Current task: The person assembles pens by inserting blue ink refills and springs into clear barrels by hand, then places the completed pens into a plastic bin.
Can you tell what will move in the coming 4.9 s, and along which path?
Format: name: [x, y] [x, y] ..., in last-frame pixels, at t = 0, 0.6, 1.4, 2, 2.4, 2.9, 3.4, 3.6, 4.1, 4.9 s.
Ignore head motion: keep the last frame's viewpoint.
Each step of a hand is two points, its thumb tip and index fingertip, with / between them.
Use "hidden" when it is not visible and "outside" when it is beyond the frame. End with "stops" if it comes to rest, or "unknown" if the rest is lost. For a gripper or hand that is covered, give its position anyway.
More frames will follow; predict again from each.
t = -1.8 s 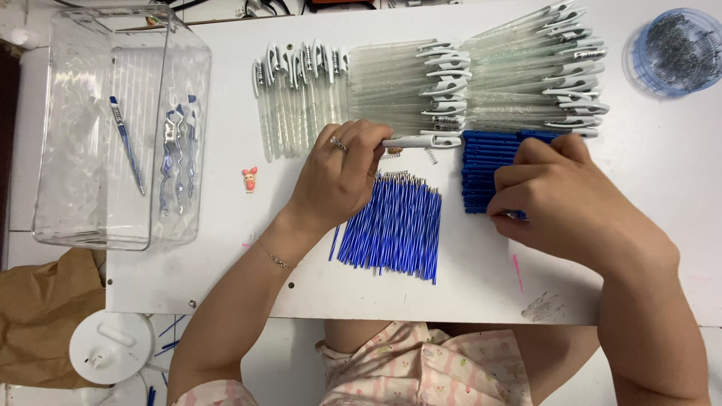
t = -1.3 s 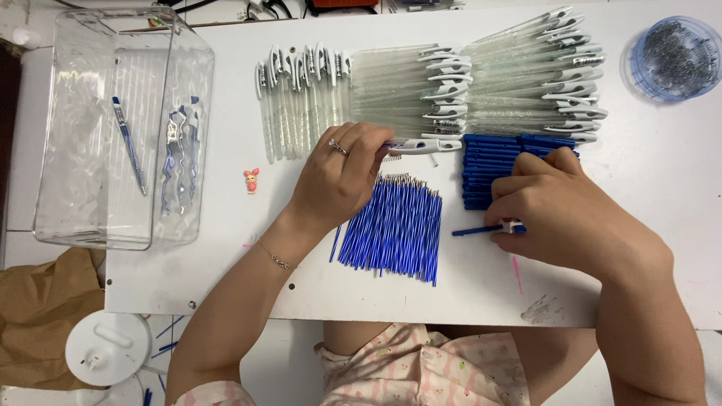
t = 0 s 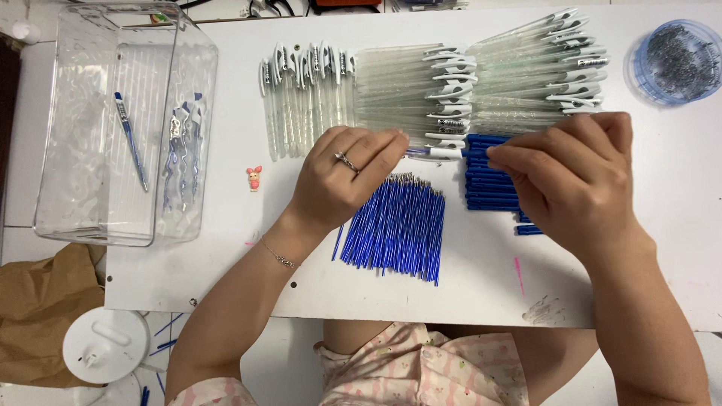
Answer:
clear pen barrel with white clip: [406, 151] [409, 164] [244, 165] [141, 166] stops
blue pen plunger: [476, 153] [467, 171] hidden hidden hidden hidden hidden hidden hidden hidden
blue ink refill: [340, 231] [340, 231] [340, 231] [335, 185] [374, 159] [409, 176] [409, 178] [417, 180] [393, 186] [428, 174]
small metal spring: [436, 158] [436, 158] [436, 158] [435, 164] [434, 168] [446, 166] [445, 170] hidden hidden hidden
left hand: [399, 137]/[404, 140] [405, 148]/[408, 151] [203, 95]/[195, 87] [315, 198]/[308, 209] [373, 160]/[369, 167] [403, 171]/[405, 172] [406, 175]/[408, 176] [408, 184]/[412, 175] [319, 126]/[323, 104] [260, 111]/[238, 112]
right hand: [515, 143]/[494, 157] [477, 161]/[478, 177] [469, 160]/[465, 162] [436, 176]/[448, 182] [454, 162]/[453, 174] [460, 158]/[465, 176] [464, 169]/[462, 187] [452, 179]/[445, 192] [447, 180]/[433, 179] [464, 163]/[457, 160]

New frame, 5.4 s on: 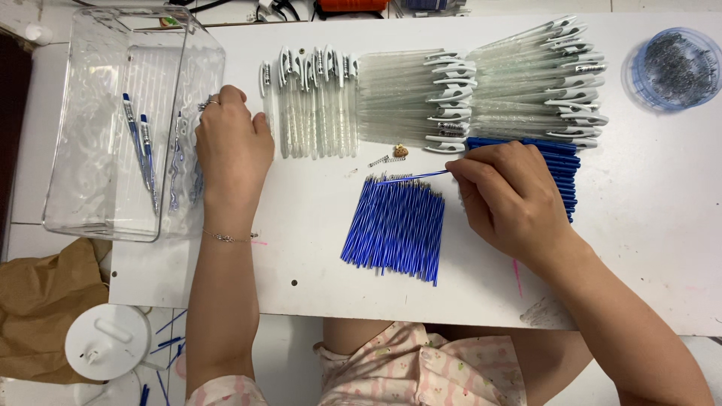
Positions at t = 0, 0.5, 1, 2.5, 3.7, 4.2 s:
blue ink refill: [420, 176] [442, 166] [572, 143] hidden hidden hidden
clear pen barrel with white clip: [269, 105] [235, 91] [419, 181] [418, 179] [416, 181] [414, 186]
blue pen plunger: hidden hidden hidden [486, 226] [475, 180] [468, 187]
left hand: [256, 117]/[242, 104] [238, 122]/[235, 97] [420, 187]/[420, 178] [417, 179]/[422, 173] [420, 175]/[432, 158] [421, 178]/[427, 169]
right hand: [461, 166]/[454, 165] [470, 166]/[467, 165] [510, 158]/[519, 153] [488, 235]/[497, 230] [508, 175]/[488, 181] [480, 191]/[483, 178]

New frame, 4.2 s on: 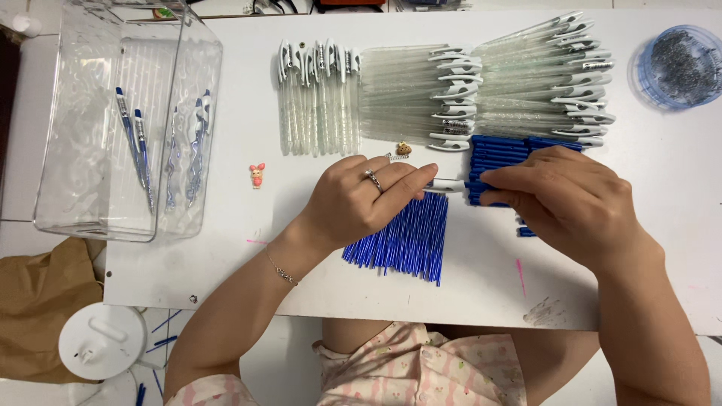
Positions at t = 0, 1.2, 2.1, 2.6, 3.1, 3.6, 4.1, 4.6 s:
left hand: [426, 176]/[433, 167] [418, 180]/[426, 175] [259, 75]/[264, 59] [179, 87]/[172, 66] [359, 146]/[360, 160] [435, 189]/[425, 190] [441, 265]/[443, 233] [440, 291]/[430, 250]
right hand: [486, 189]/[490, 177] [526, 182]/[503, 201] [465, 183]/[482, 158] [455, 179]/[451, 178] [456, 177]/[455, 178] [441, 192]/[438, 188] [463, 184]/[458, 186] [462, 179]/[464, 193]

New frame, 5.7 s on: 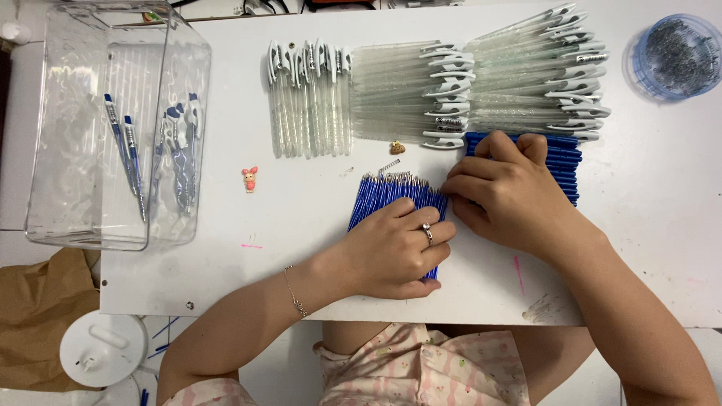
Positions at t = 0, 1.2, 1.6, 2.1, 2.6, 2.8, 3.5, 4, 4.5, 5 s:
blue ink refill: [442, 214] [438, 245] [542, 163] [613, 119] [506, 106] [403, 148] [409, 146] [407, 147] hidden hidden
clear pen barrel with white clip: hidden [322, 99] [328, 71] [435, 160] [422, 149] [406, 146] [409, 145] [409, 147] [414, 159] [413, 169]
blue pen plunger: hidden hidden hidden hidden hidden hidden [494, 206] [484, 148] [477, 162] [469, 174]
left hand: [438, 281]/[427, 250] [323, 112]/[305, 118] [326, 113]/[324, 110] [391, 166]/[415, 160] [397, 168]/[415, 152] [388, 161]/[400, 160] [385, 147]/[404, 136] [373, 138]/[399, 131] [398, 146]/[409, 140] [393, 145]/[408, 152]
right hand: [450, 190]/[448, 188] [461, 206]/[451, 214] [483, 185]/[476, 178] [546, 134]/[544, 132] [480, 189]/[492, 182] [487, 207]/[492, 214] [498, 205]/[493, 202] [545, 137]/[512, 149] [512, 154]/[485, 164] [469, 176]/[474, 171]

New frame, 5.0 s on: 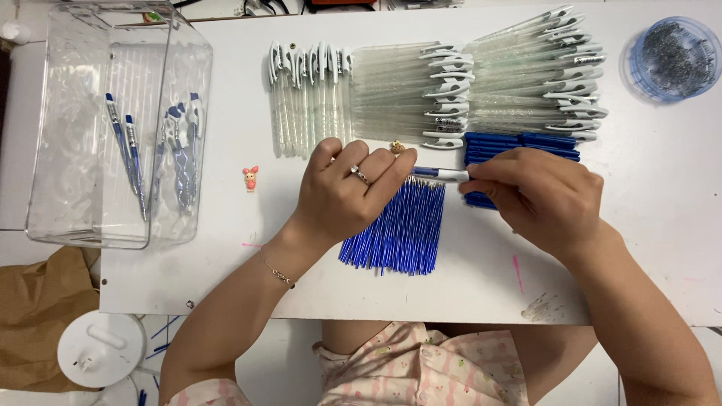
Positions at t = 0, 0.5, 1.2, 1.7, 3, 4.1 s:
clear pen barrel with white clip: [414, 170] [163, 74] [156, 134] stops
small metal spring: [390, 166] [390, 166] [392, 162] [377, 156] hidden hidden
left hand: [394, 146]/[409, 153] [158, 97]/[158, 73] [394, 160]/[389, 157] [383, 154]/[377, 155] [347, 173]/[358, 165] [369, 154]/[371, 150]
right hand: [469, 177]/[474, 172] [471, 166]/[480, 145] [536, 232]/[528, 234] [481, 208]/[479, 202] [443, 227]/[429, 229] [452, 205]/[424, 222]

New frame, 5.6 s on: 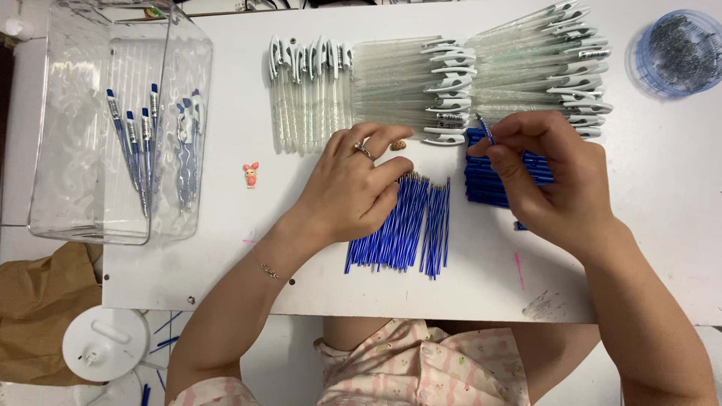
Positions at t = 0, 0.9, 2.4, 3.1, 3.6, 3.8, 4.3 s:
blue ink refill: [489, 133] [473, 148] [508, 121] [441, 104] [397, 128] [395, 129] [396, 138]
clear pen barrel with white clip: hidden [332, 99] [409, 122] [401, 120] [401, 127] [400, 129] [405, 137]
blue pen plunger: hidden hidden [533, 225] [533, 225] [536, 225] [532, 236] [509, 209]
left hand: [392, 182]/[402, 174] [339, 129]/[321, 133] [345, 128]/[366, 127] [362, 134]/[376, 129] [366, 134]/[378, 130] [364, 134]/[377, 132] [364, 141]/[388, 134]
right hand: [494, 150]/[501, 134] [482, 153]/[474, 149] [540, 104]/[511, 121] [518, 161]/[516, 159] [560, 229]/[551, 252] [558, 229]/[543, 246] [511, 217]/[511, 213]

